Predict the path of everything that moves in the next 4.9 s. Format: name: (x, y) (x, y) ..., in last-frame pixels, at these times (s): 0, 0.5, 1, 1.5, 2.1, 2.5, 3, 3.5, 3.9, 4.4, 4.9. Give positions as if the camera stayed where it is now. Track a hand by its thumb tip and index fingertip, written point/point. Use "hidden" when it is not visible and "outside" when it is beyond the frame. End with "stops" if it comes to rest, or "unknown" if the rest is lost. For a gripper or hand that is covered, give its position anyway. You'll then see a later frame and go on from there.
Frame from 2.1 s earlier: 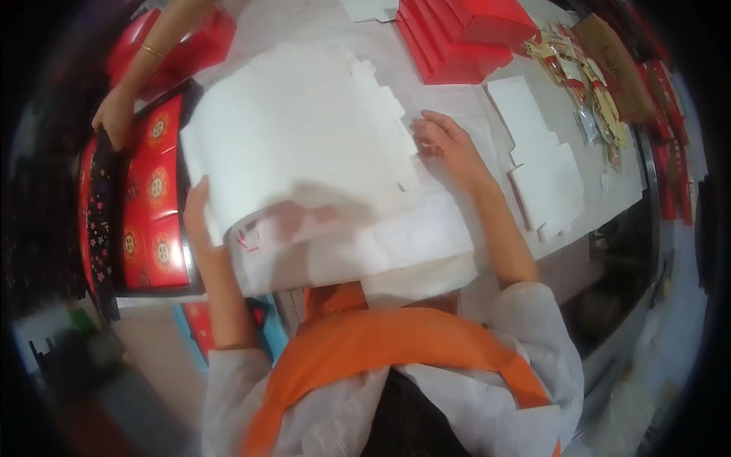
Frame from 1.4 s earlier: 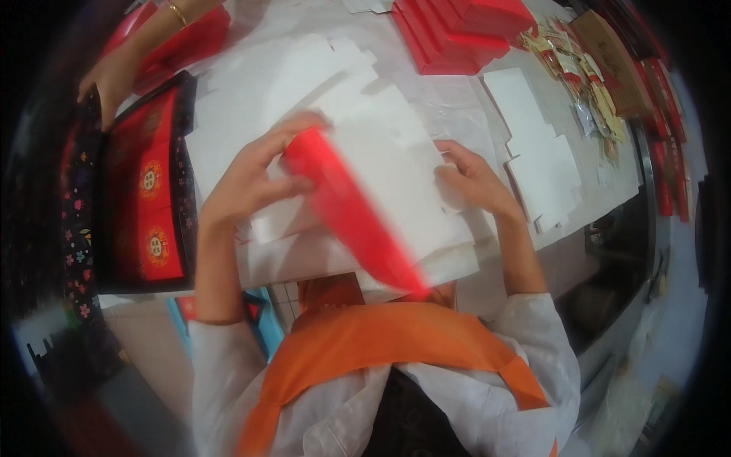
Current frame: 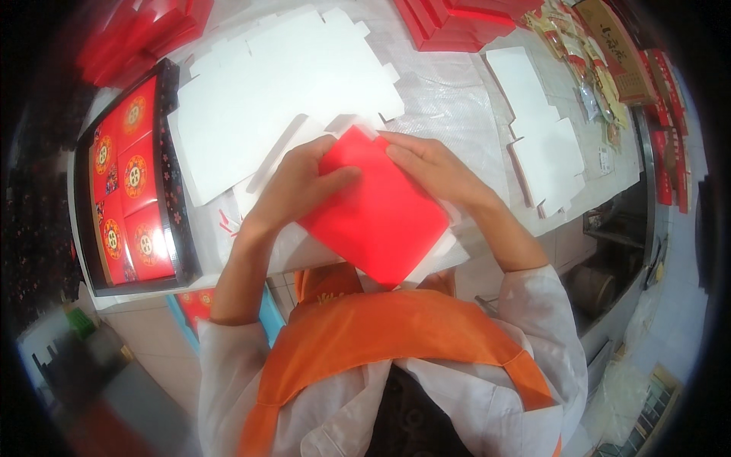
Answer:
red cardboard box with white inside: (372, 206) (372, 212) (350, 171) (342, 77) (312, 93) (318, 89) (388, 104) (376, 219) (380, 227) stops
left hand: (353, 170)/(346, 163) (360, 176)/(358, 172) (332, 119)/(321, 102) (368, 170)/(366, 153) (355, 163)/(343, 139) (364, 165)/(359, 149) (397, 229)/(405, 217) (333, 183)/(317, 153) (327, 178)/(323, 174) (344, 172)/(343, 163) (333, 179)/(336, 165)
right hand: (390, 150)/(373, 139) (394, 177)/(377, 147) (404, 200)/(393, 147) (384, 128)/(390, 96) (397, 134)/(382, 104) (377, 158)/(381, 119) (434, 114)/(446, 79) (412, 193)/(419, 146) (427, 161)/(415, 159) (418, 158)/(414, 151) (415, 160)/(405, 157)

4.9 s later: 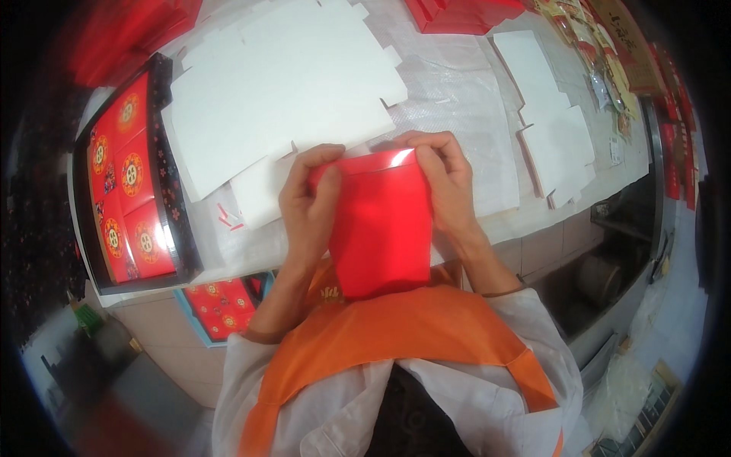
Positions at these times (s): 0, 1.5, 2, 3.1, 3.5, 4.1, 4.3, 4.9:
red cardboard box with white inside: (380, 223) (389, 224) (372, 229) (295, 120) (317, 115) (333, 123) (327, 112) (382, 137)
wrapped mooncake packet: hidden hidden hidden (593, 71) (578, 104) (456, 98) (440, 73) hidden
left hand: (332, 170)/(336, 154) (347, 173)/(345, 160) (330, 170)/(323, 162) (245, 112)/(229, 85) (242, 107)/(227, 94) (247, 135)/(220, 113) (240, 133)/(218, 113) (299, 182)/(277, 161)
right hand: (420, 149)/(409, 146) (429, 153)/(413, 141) (409, 206)/(413, 158) (596, 93)/(601, 88) (609, 114)/(596, 98) (490, 74)/(473, 68) (479, 71)/(465, 47) (461, 130)/(469, 90)

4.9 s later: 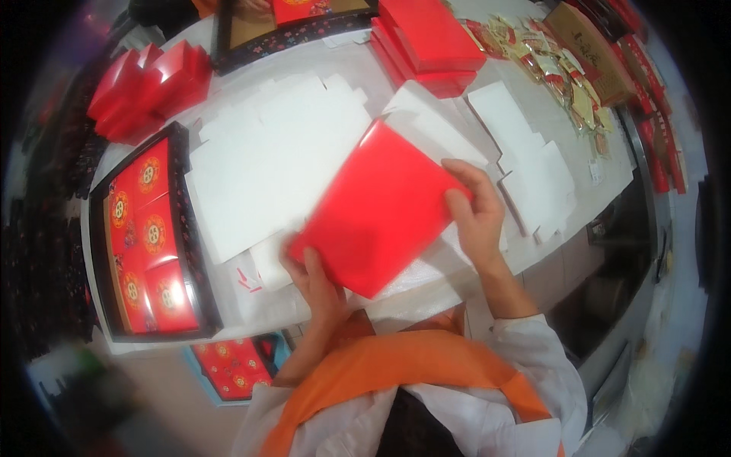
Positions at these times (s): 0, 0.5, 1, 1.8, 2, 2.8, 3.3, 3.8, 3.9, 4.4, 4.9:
red cardboard box with white inside: (379, 208) (370, 295) (373, 291) (370, 292) (371, 291) (453, 12) (464, 76) stops
red cardboard box with white inside: (274, 162) (274, 162) (274, 162) (274, 162) (274, 162) (274, 162) (281, 180) (327, 218) (341, 238) (387, 254) (376, 278)
left hand: (312, 250)/(290, 231) (346, 278)/(328, 242) (338, 252)/(321, 240) (333, 251)/(334, 252) (328, 262)/(325, 255) (235, 220)/(219, 205) (209, 221)/(208, 219) (246, 241)/(217, 195) (281, 241)/(263, 200) (334, 254)/(326, 235) (362, 258)/(351, 241)
right hand: (443, 195)/(446, 160) (415, 246)/(414, 252) (421, 241)/(425, 224) (410, 240)/(402, 245) (403, 264)/(402, 239) (510, 32)/(499, 31) (400, 129)/(399, 112) (425, 171)/(413, 159) (428, 190)/(414, 178) (398, 191)/(385, 198) (392, 220)/(376, 221)

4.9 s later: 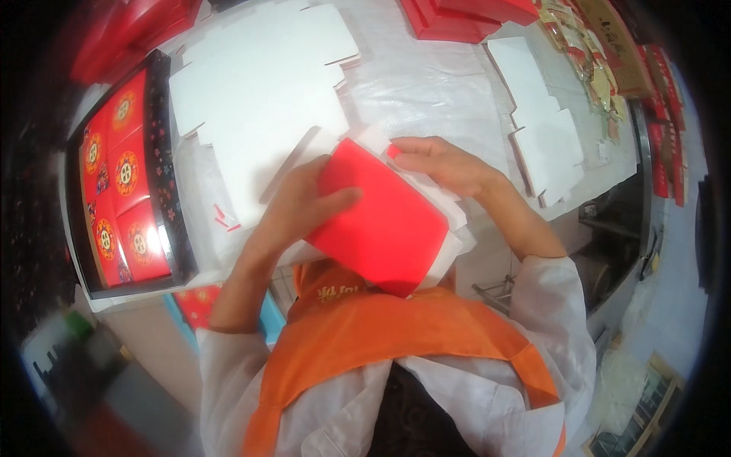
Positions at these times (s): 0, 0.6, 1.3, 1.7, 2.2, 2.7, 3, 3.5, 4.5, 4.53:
red cardboard box with white inside: (375, 217) (383, 219) (392, 220) (341, 129) (312, 75) (313, 86) (313, 87) (330, 88) (344, 96) (344, 98)
left hand: (358, 193)/(346, 173) (361, 187)/(352, 172) (368, 186)/(364, 167) (309, 59)/(291, 34) (366, 156)/(356, 133) (367, 158)/(352, 133) (367, 165)/(359, 140) (362, 155)/(357, 131) (375, 167)/(371, 146) (377, 169)/(373, 147)
right hand: (397, 153)/(376, 153) (390, 161)/(366, 154) (409, 189)/(376, 157) (395, 157)/(400, 107) (389, 141)/(388, 97) (400, 135)/(386, 104) (385, 153)/(392, 109) (385, 162)/(394, 112) (389, 150)/(402, 109) (390, 149)/(404, 109)

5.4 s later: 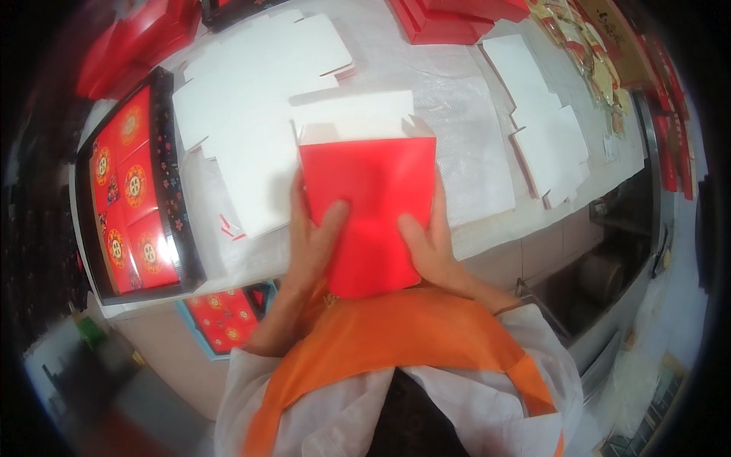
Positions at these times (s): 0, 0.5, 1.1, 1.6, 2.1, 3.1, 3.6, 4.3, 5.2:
red cardboard box with white inside: (369, 208) (375, 229) (376, 231) (375, 233) (376, 236) (287, 135) (323, 115) (335, 149) (365, 244)
wrapped mooncake packet: hidden hidden hidden hidden hidden (561, 36) (610, 69) (385, 58) hidden
left hand: (340, 205)/(308, 165) (343, 221)/(316, 173) (329, 184)/(309, 174) (330, 179)/(337, 176) (328, 184)/(325, 194) (229, 144)/(221, 122) (263, 139)/(236, 122) (276, 207)/(238, 175) (335, 223)/(322, 188)
right hand: (406, 211)/(428, 158) (438, 169)/(414, 157) (422, 161)/(424, 150) (421, 159)/(408, 159) (426, 162)/(401, 174) (560, 39)/(567, 35) (629, 86)/(626, 83) (412, 79)/(408, 75) (416, 174)/(411, 183)

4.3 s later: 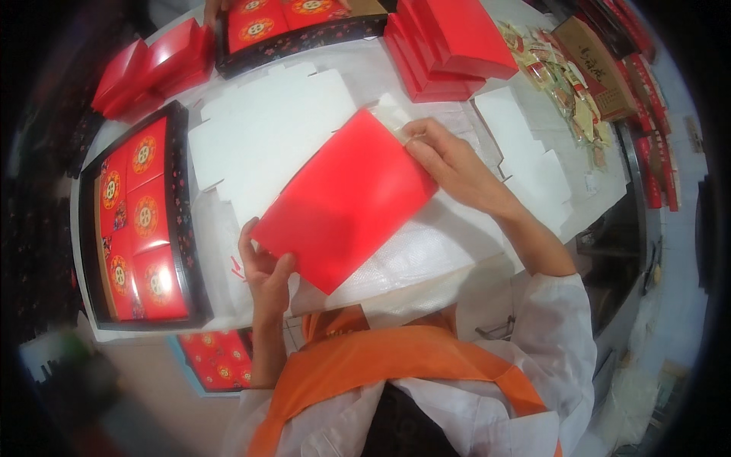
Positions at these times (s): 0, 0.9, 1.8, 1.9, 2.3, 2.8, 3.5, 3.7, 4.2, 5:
red cardboard box with white inside: (345, 201) (374, 287) (373, 281) (371, 282) (373, 283) (375, 241) (487, 26) (476, 23) (472, 30) (472, 30)
left hand: (289, 252)/(254, 218) (344, 269)/(333, 236) (335, 236)/(335, 236) (334, 238)/(334, 239) (330, 241)/(326, 247) (321, 209)/(310, 189) (462, 86)/(422, 42) (473, 79)/(433, 38) (346, 133)/(314, 93) (259, 230)/(234, 214)
right hand: (419, 141)/(414, 136) (418, 225)/(414, 233) (411, 222)/(404, 222) (411, 223)/(405, 226) (409, 233)/(405, 234) (419, 283)/(426, 240) (533, 44)/(523, 42) (519, 31)/(503, 28) (538, 71)/(529, 55) (345, 190)/(346, 160)

